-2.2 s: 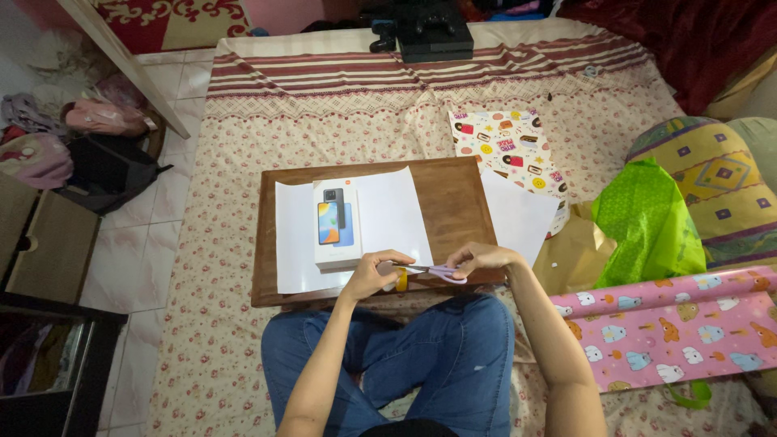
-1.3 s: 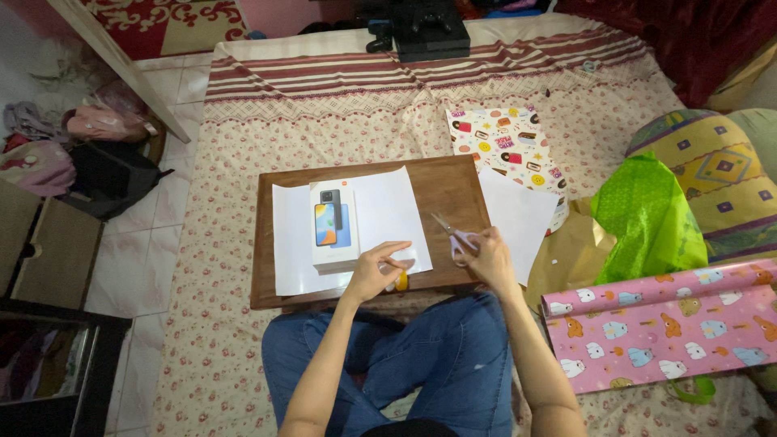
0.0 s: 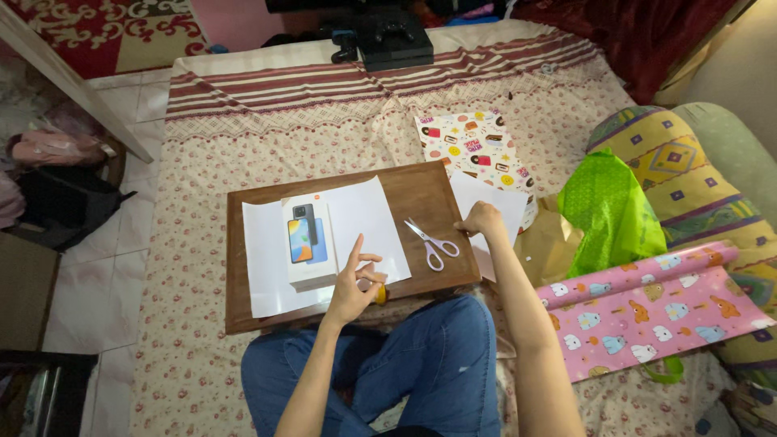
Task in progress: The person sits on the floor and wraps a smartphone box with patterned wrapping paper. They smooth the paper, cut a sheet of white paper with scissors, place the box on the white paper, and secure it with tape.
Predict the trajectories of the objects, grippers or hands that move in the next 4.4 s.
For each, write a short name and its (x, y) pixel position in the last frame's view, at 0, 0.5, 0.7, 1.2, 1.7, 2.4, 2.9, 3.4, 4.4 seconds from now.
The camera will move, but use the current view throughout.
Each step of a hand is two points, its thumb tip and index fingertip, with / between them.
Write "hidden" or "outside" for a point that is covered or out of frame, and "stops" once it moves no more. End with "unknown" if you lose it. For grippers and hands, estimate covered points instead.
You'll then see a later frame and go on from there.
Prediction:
lilac-handled scissors: (429, 240) (429, 240) (429, 240) (429, 240) (431, 246) (413, 271) (410, 271) (444, 245) (435, 240)
yellow tape roll: (380, 294) (378, 281) (374, 283) (375, 271) (379, 264) (379, 266) (383, 265) (382, 259) (372, 277)
left hand: (379, 282)/(361, 234) (376, 277)/(353, 237) (371, 276)/(354, 243) (375, 275)/(373, 237) (379, 275)/(385, 236) (385, 275)/(394, 236) (382, 273)/(399, 239) (382, 265)/(390, 234) (377, 257)/(371, 227)
right hand: (456, 227)/(472, 227) (373, 295)/(376, 264) (370, 293)/(375, 268) (374, 292)/(385, 258) (438, 265)/(449, 250) (438, 294)/(435, 278) (431, 290)/(428, 280) (448, 267)/(461, 251) (382, 270)/(379, 264)

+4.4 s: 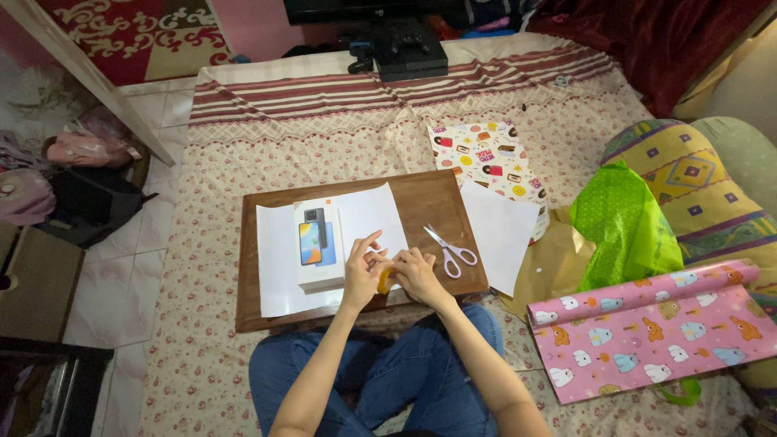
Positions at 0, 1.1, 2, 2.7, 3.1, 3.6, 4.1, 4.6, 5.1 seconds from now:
lilac-handled scissors: (447, 248) (447, 263) (423, 275) (447, 249) stops
yellow tape roll: (384, 282) (394, 281) (396, 279) (405, 280) (406, 290) (409, 288) stops
left hand: (389, 262)/(384, 232) (399, 271)/(407, 239) (400, 279)/(409, 242) (417, 286)/(409, 238) (413, 287)/(382, 241) (382, 294)/(349, 257) (279, 275)/(253, 266) (293, 269)/(291, 275) (315, 274)/(308, 257)
right hand: (393, 276)/(390, 270) (459, 286)/(464, 281) (440, 286)/(440, 285) (453, 262)/(461, 246) (415, 255)/(403, 252) (376, 263)/(376, 264) (334, 261)/(360, 226) (339, 257)/(361, 232) (344, 253)/(362, 231)

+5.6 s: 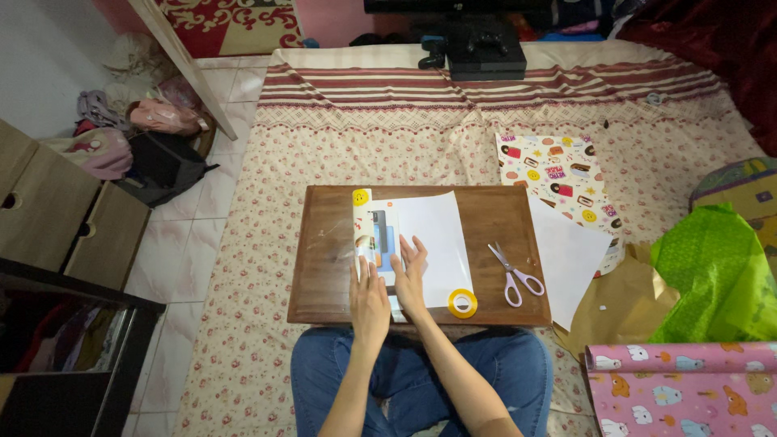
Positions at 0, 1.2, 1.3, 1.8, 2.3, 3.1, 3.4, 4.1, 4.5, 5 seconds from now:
white smartphone box: (381, 243) (380, 244) (381, 244) (378, 244) (378, 243) (379, 241) (380, 241) (399, 324) (408, 315) (384, 247)
patterned wrapping sheet with white back: (410, 237) (410, 242) (411, 242) (409, 240) (409, 240) (410, 238) (408, 238) (436, 325) (443, 313) (419, 259)
left hand: (382, 279)/(371, 261) (374, 279)/(371, 243) (374, 279)/(372, 245) (372, 279)/(364, 236) (371, 279)/(363, 235) (372, 280)/(369, 237) (364, 266)/(358, 228) (377, 354)/(376, 309) (385, 341)/(395, 302) (412, 278)/(372, 250)
right hand: (394, 258)/(413, 237) (393, 262)/(417, 237) (393, 263)/(416, 237) (394, 261)/(414, 236) (394, 265)/(415, 237) (394, 263)/(416, 234) (395, 265)/(416, 235) (415, 361)/(443, 326) (421, 349)/(449, 312) (456, 333)/(503, 270)

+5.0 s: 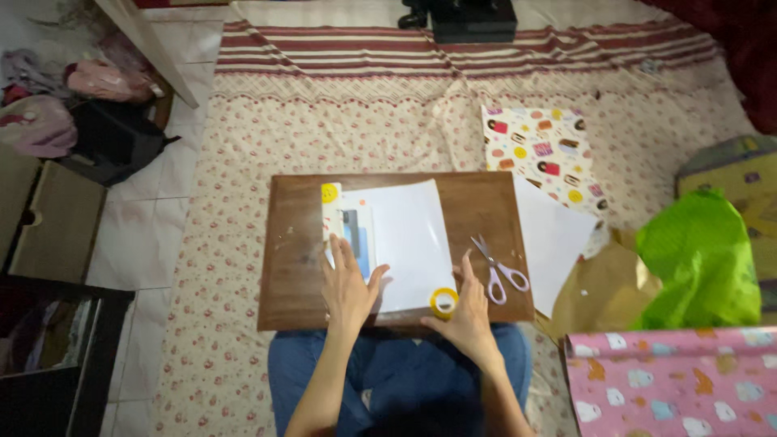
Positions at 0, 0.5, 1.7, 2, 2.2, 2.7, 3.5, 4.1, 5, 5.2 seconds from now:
yellow tape roll: (444, 302) (460, 234) (479, 203) stops
white smartphone box: (353, 238) (350, 226) (356, 224) (353, 224) stops
patterned wrapping sheet with white back: (390, 249) (379, 248) (368, 257) (360, 254) stops
left hand: (384, 268)/(342, 240) (356, 259)/(334, 220) (351, 250)/(347, 214) (346, 243)/(351, 209) (347, 247)/(351, 210) (356, 244)/(351, 212) (353, 248)/(350, 209) (363, 245)/(352, 209) (363, 246)/(345, 207) (365, 244)/(332, 203)
right hand: (426, 320)/(471, 258) (450, 239)/(508, 211) (395, 295)/(413, 254) (380, 325)/(393, 282) (379, 326)/(390, 282) (379, 323)/(393, 276) (385, 237)/(424, 217) (386, 236)/(424, 214) (376, 205)/(377, 206) (358, 202)/(358, 207)

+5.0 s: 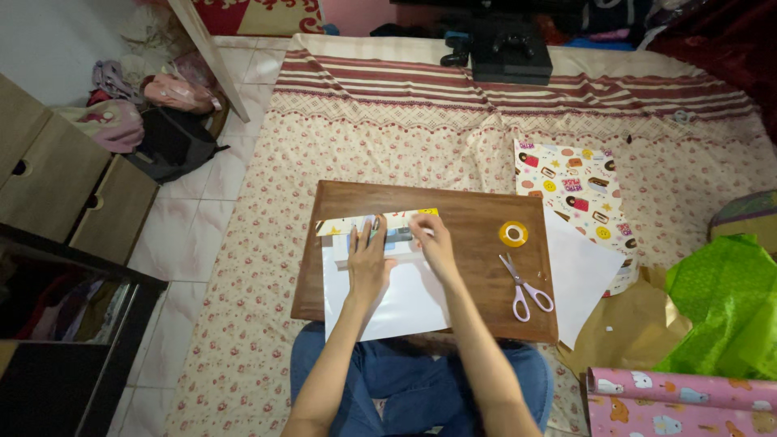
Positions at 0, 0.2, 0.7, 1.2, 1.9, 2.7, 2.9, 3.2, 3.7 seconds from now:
left hand: (394, 263)/(382, 223) (397, 261)/(370, 218) (398, 259)/(362, 219) (399, 259)/(361, 218) (398, 261)/(362, 217) (397, 264)/(365, 219) (396, 266)/(382, 225) (393, 265)/(386, 232) (370, 280)/(363, 250)
right hand: (413, 224)/(413, 225) (394, 219)/(394, 224) (382, 223)/(392, 223) (380, 226)/(387, 225) (385, 231)/(384, 206) (390, 258)/(385, 230) (401, 323)/(406, 293) (414, 341)/(405, 325) (421, 267)/(413, 263)

